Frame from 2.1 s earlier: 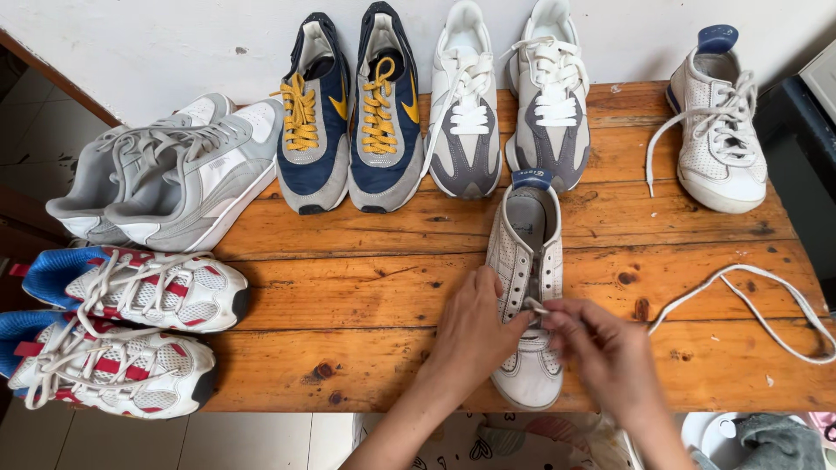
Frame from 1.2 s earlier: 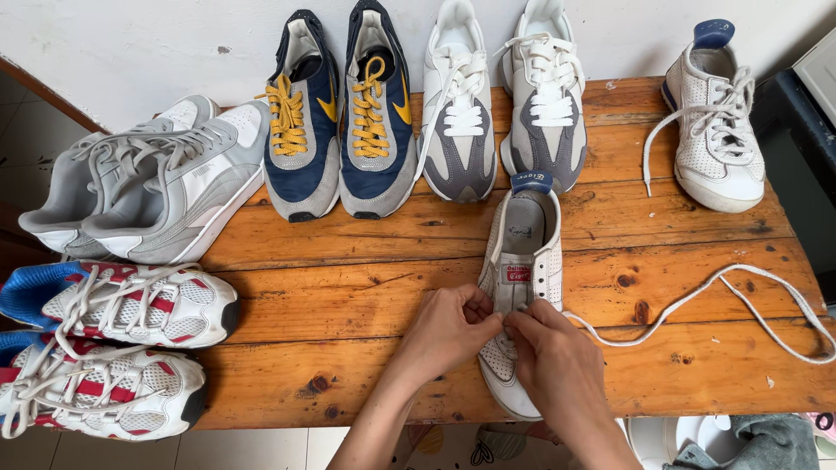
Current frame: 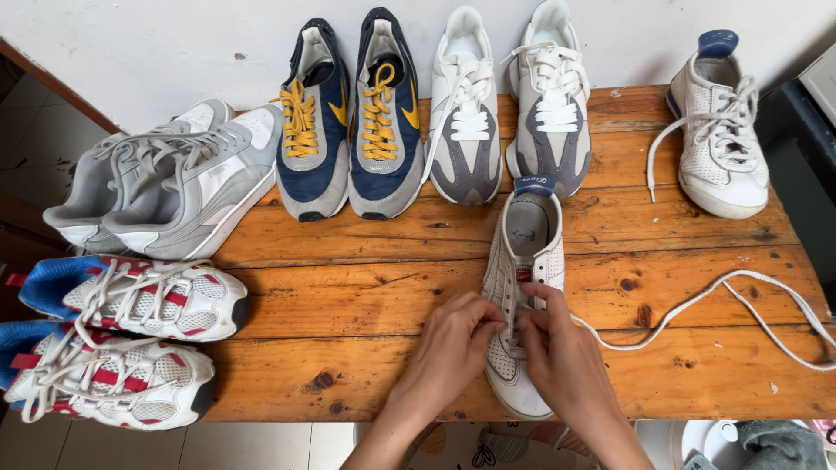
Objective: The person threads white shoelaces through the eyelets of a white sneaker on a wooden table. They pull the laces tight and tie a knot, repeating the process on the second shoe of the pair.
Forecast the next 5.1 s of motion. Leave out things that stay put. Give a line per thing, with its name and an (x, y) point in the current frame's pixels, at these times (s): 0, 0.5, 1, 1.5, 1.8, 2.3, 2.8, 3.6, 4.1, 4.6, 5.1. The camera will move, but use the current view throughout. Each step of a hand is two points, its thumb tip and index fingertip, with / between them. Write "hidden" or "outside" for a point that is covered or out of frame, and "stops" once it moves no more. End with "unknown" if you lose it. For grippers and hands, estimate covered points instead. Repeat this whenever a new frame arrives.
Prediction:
white shoelace: (581, 325) (469, 308) (512, 341) (488, 305) (492, 312) (506, 334) (530, 339) (533, 316) (530, 349) (560, 323) (564, 324)
left hand: (496, 324)/(497, 317) (166, 246)/(157, 240) (484, 310)/(468, 307) (281, 216)/(293, 234) (420, 280)/(413, 260) (483, 320)/(482, 331) (471, 338)/(475, 350) (225, 315)/(252, 300) (233, 261)/(258, 258) (504, 353)/(485, 372) (545, 336)/(549, 335)
right hand: (525, 321)/(529, 288) (540, 311)/(528, 298) (522, 282)/(562, 229) (558, 288)/(566, 230) (537, 294)/(552, 246) (534, 332)/(535, 323) (574, 338)/(572, 320) (574, 328)/(567, 318) (516, 435)/(495, 412) (518, 352)/(504, 341) (513, 386)/(514, 387)

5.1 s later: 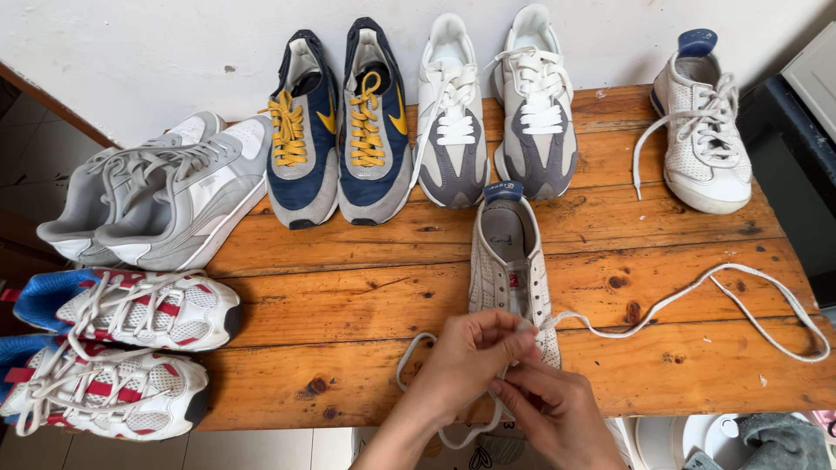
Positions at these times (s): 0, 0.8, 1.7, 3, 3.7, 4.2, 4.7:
white sneaker with blue heel tab: (509, 287) (522, 293) (522, 291) (518, 295) (508, 305) (516, 311) (511, 300)
white shoelace: (551, 322) (521, 343) (532, 348) (529, 336) (517, 308) (520, 336) (528, 321)
left hand: (532, 335)/(536, 334) (511, 322)/(511, 317) (520, 309)/(524, 308) (499, 307)/(506, 304) (367, 197)/(357, 174) (507, 306)/(513, 300) (407, 155)/(406, 150)
right hand: (504, 386)/(505, 387) (532, 334)/(556, 293) (565, 331)/(566, 310) (536, 335)/(548, 284) (531, 328)/(548, 287) (537, 331)/(550, 309) (531, 328)/(551, 299)

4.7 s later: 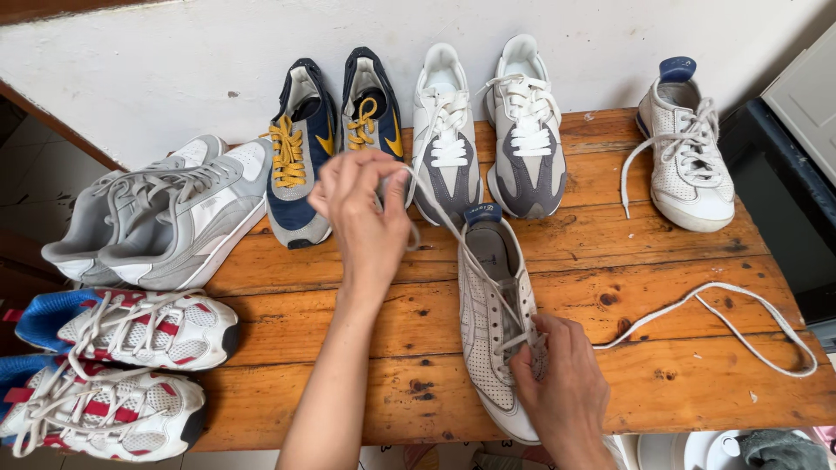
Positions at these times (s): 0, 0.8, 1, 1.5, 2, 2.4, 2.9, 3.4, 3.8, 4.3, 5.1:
white shoelace: (517, 341) (505, 341) (513, 344) (508, 363) (507, 362) (499, 355) (500, 359) (499, 358) (505, 350) (525, 341) (512, 349)
left hand: (398, 180)/(397, 176) (479, 328)/(476, 322) (476, 334)/(476, 327) (501, 348)/(502, 321) (473, 344)/(483, 336) (475, 349)/(488, 340) (474, 350)/(486, 344) (500, 352)/(480, 331) (499, 339)/(470, 327) (495, 344)/(474, 331) (491, 379)/(483, 367)
right hand: (522, 347)/(540, 319) (710, 305)/(723, 302) (702, 300)/(706, 294) (513, 341)/(507, 323) (516, 344)/(513, 327) (505, 344)/(499, 338) (502, 343)/(502, 349) (510, 346)/(506, 336) (525, 338)/(523, 331) (716, 265)/(707, 264) (593, 292)/(587, 296)

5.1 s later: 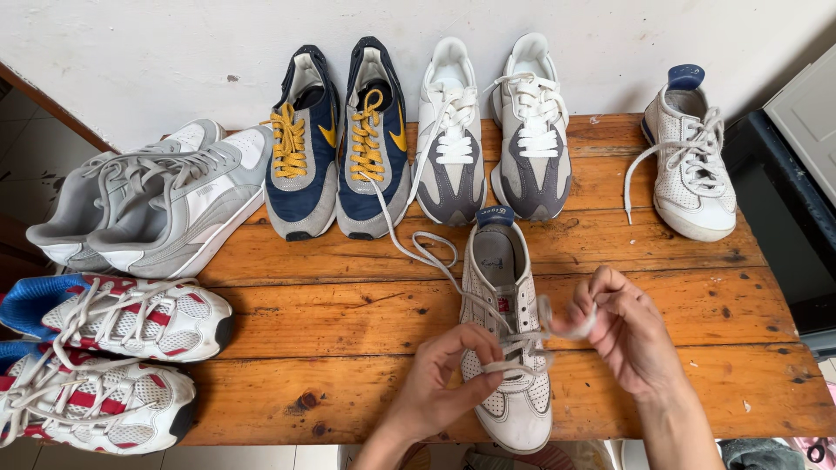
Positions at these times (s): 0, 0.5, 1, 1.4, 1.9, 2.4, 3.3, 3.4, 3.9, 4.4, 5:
white sneaker with blue heel tab: (507, 326) (507, 326) (530, 324) (516, 324) (519, 325) (520, 332) (522, 332) (523, 331) (515, 337) stops
white shoelace: (519, 352) (511, 351) (544, 344) (522, 346) (527, 343) (520, 349) (511, 367) (514, 366) (507, 361) (509, 359) (514, 361)
left hand: (497, 382)/(489, 370) (463, 370)/(462, 361) (474, 337)/(481, 348) (468, 313)/(476, 307) (490, 317)/(501, 311) (492, 313)/(500, 314) (506, 359)/(498, 345) (509, 355)/(502, 344) (504, 354)/(499, 346) (501, 339)/(499, 334) (513, 345)/(527, 328)
right hand: (601, 298)/(596, 302) (536, 340)/(540, 333) (570, 294)/(572, 286) (534, 321)/(536, 313) (669, 221)/(665, 231) (764, 199)/(761, 202) (520, 356)/(526, 362) (522, 356)/(526, 362) (542, 357)/(546, 335) (548, 349)/(551, 339) (556, 343)/(559, 343)

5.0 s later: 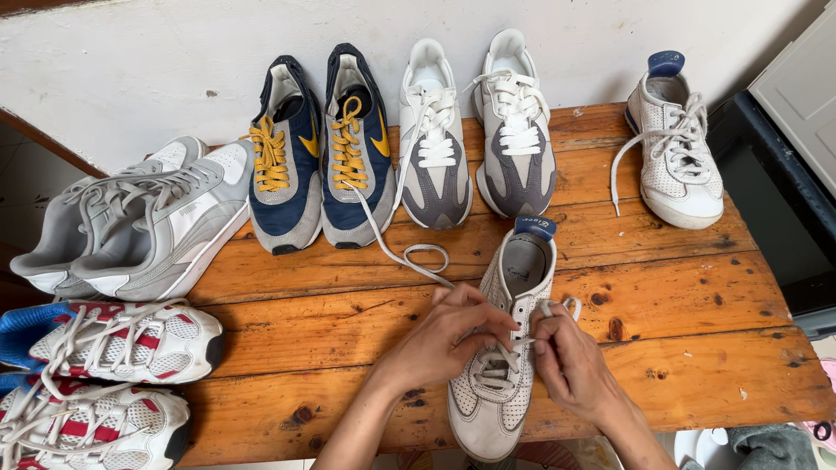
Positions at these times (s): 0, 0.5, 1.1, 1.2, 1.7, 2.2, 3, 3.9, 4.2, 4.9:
white sneaker with blue heel tab: (506, 339) (513, 346) (514, 340) (516, 340) (511, 348) (506, 340) (496, 330) (484, 321) stops
white shoelace: (500, 362) (517, 358) (522, 361) (519, 361) (514, 367) (521, 350) (510, 352) (496, 362) (504, 362) (503, 356)
left hand: (498, 346)/(511, 329) (490, 323)/(501, 305) (501, 362)/(499, 356) (501, 362)/(498, 356) (499, 337)/(513, 312) (495, 327)/(484, 317) (397, 278)/(426, 277) (484, 335)/(484, 327) (494, 326)/(495, 319) (502, 325)/(502, 318)
right hand: (542, 342)/(545, 341) (565, 326)/(562, 330) (544, 347)/(547, 323) (550, 347)/(551, 325) (801, 376)/(789, 322) (774, 312)/(772, 305) (464, 459)/(460, 455) (508, 330)/(515, 314) (513, 331)/(517, 312) (520, 333)/(516, 313)

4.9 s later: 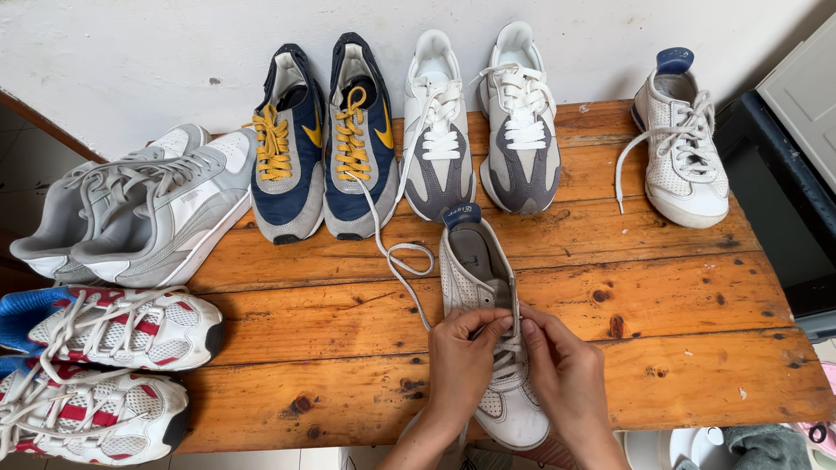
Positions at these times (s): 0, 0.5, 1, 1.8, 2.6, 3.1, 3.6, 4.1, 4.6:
white sneaker with blue heel tab: (490, 311) (488, 317) (494, 327) (494, 334) (474, 337) (481, 345) (490, 335) stops
white shoelace: (507, 352) (507, 355) (511, 343) (516, 327) (499, 347) (494, 351) (505, 349) (491, 356) (489, 355)
left hand: (507, 321)/(507, 314) (508, 304)/(501, 311) (503, 304)/(498, 316) (492, 306)/(481, 310) (373, 235)/(363, 242) (491, 290)/(498, 274) (456, 315)/(482, 267) (460, 345)/(458, 323) (462, 347)/(456, 329)
right hand: (525, 330)/(521, 309) (536, 316)/(537, 314) unknown

